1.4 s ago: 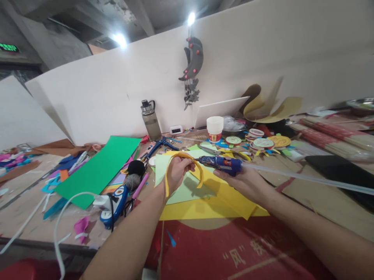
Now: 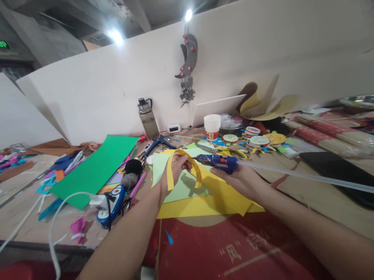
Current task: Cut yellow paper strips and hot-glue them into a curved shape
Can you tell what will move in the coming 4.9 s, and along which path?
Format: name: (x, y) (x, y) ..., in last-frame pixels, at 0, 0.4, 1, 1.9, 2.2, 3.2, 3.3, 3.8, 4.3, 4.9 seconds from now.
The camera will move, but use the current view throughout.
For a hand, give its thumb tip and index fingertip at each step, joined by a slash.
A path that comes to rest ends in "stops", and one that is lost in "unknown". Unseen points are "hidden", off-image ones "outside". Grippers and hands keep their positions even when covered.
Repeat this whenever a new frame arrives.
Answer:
right hand: (211, 169)/(206, 159) (212, 168)/(207, 159) (213, 169)/(207, 158) (213, 170)/(207, 159) (212, 169)/(208, 158) (211, 166)/(212, 169) (212, 166)/(218, 173) (213, 166)/(223, 176) (213, 166)/(224, 176) (212, 165)/(228, 176)

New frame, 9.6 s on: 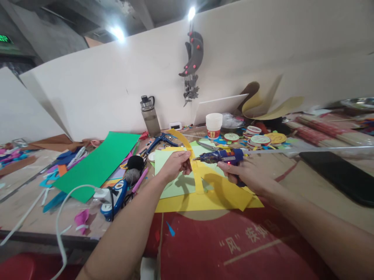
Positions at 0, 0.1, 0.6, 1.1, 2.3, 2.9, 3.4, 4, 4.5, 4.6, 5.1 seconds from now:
left hand: (192, 152)/(191, 162) (190, 150)/(190, 159) (192, 152)/(193, 162) (188, 148)/(187, 153) (193, 154)/(191, 162) (187, 148)/(186, 156) (186, 147)/(185, 155) (193, 153)/(192, 162) (187, 148)/(185, 156) (187, 148)/(185, 156) (192, 152)/(190, 161)
right hand: (215, 162)/(232, 176) (215, 163)/(231, 176) (216, 160)/(231, 175) (214, 165)/(232, 177) (216, 161)/(231, 175) (213, 168)/(228, 178) (212, 169)/(228, 179) (216, 162)/(230, 176) (213, 168)/(229, 177) stops

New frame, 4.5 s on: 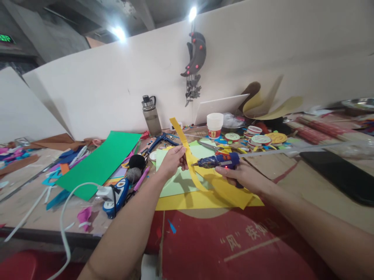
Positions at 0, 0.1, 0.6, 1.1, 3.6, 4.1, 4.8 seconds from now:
yellow paper strip: (189, 155) (189, 155) (192, 155) (191, 155) (179, 148) (178, 148) (184, 151)
blue hot glue gun: (223, 161) (222, 161) (223, 159) (221, 162) (288, 171) (290, 178) (290, 178)
left hand: (188, 147)/(186, 155) (188, 147)/(186, 155) (193, 151)/(191, 160) (192, 148)/(189, 159) (180, 145)/(180, 151) (177, 144)/(177, 147) (183, 144)/(181, 148)
right hand: (213, 167)/(229, 175) (214, 168)/(229, 176) (214, 165)/(229, 175) (213, 168)/(227, 176) (312, 183)/(283, 168) (262, 163)/(249, 150) (202, 161)/(199, 163)

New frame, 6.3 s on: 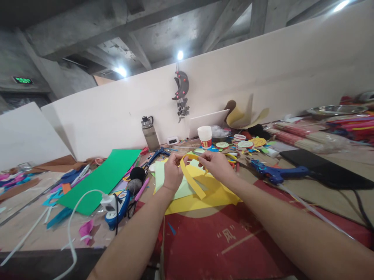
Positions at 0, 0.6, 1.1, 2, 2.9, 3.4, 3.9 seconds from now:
yellow paper strip: (186, 156) (186, 153) (192, 155) (194, 157) (192, 151) stops
left hand: (188, 157)/(185, 158) (186, 155)/(183, 157) (194, 159)/(193, 156) (195, 161)/(194, 166) (189, 154)/(189, 152) (188, 158)/(186, 149) (188, 154)/(190, 154)
right hand: (198, 158)/(200, 165) (200, 152)/(200, 159) (203, 150)/(203, 155) (201, 155)/(201, 160) (199, 155)/(200, 154) (202, 153)/(202, 149) (202, 151)/(201, 151)

